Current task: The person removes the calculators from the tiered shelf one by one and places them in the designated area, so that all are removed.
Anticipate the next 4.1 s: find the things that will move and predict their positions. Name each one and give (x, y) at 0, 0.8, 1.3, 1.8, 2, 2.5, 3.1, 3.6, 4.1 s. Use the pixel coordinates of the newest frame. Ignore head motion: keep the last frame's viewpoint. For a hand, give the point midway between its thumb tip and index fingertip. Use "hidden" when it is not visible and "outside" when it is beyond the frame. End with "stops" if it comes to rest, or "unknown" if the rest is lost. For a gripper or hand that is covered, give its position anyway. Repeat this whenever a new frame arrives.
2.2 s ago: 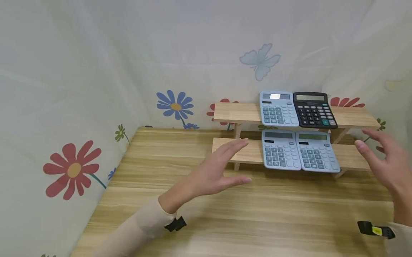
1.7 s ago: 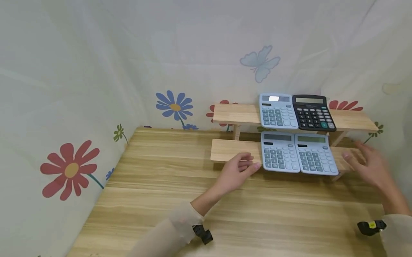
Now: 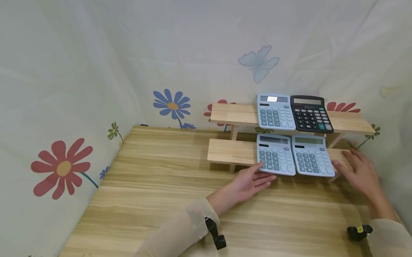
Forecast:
light blue calculator: (276, 154) (275, 159) (277, 157) (244, 140) (220, 127) (180, 120) (164, 134) (161, 138) (159, 139)
left hand: (261, 163) (263, 165) (265, 164) (227, 148) (207, 137) (170, 128) (155, 139) (152, 142) (150, 144)

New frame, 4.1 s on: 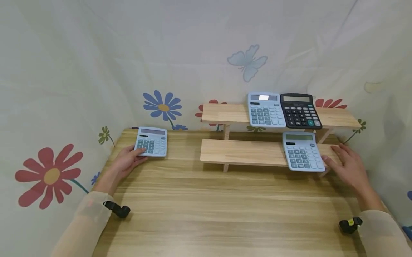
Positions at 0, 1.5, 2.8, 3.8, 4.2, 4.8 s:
left hand: (142, 146) (130, 149) (184, 130) (244, 129) (249, 127) (251, 125)

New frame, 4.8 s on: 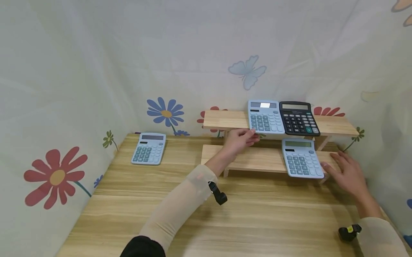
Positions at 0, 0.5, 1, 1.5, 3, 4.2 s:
light blue calculator: (266, 117) (262, 123) (263, 125) (263, 125) (217, 120) (168, 119)
left hand: (250, 131) (247, 138) (251, 133) (253, 132) (207, 128) (159, 127)

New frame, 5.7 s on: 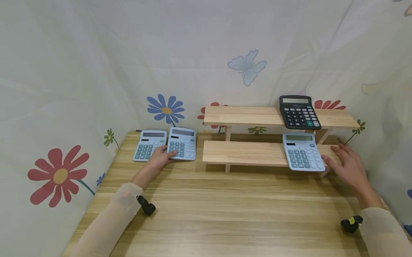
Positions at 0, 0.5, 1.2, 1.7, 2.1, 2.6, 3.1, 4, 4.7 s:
left hand: (171, 148) (170, 148) (166, 149) (166, 150) (166, 152) (166, 149) (166, 150) (172, 137) (222, 129)

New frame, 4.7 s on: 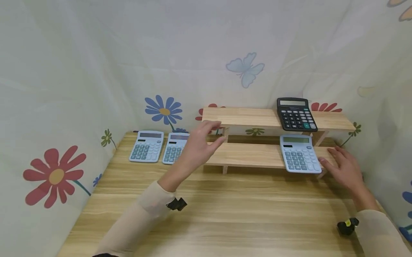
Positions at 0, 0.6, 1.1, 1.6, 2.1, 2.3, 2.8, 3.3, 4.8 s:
black calculator: (296, 114) (296, 114) (296, 114) (296, 114) (296, 115) (296, 115) (291, 120) (291, 121) (276, 124)
left hand: (219, 131) (253, 124) (271, 133) (281, 131) (281, 130) (280, 130) (276, 135) (276, 134) (264, 133)

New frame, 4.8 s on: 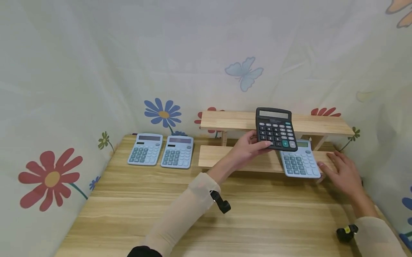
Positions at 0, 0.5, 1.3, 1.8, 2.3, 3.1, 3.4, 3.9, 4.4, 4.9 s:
black calculator: (276, 128) (258, 131) (205, 126) (181, 134) (156, 143) (137, 166) (136, 171) stops
left hand: (263, 137) (243, 139) (192, 135) (169, 142) (145, 152) (123, 172) (123, 176) (119, 176) stops

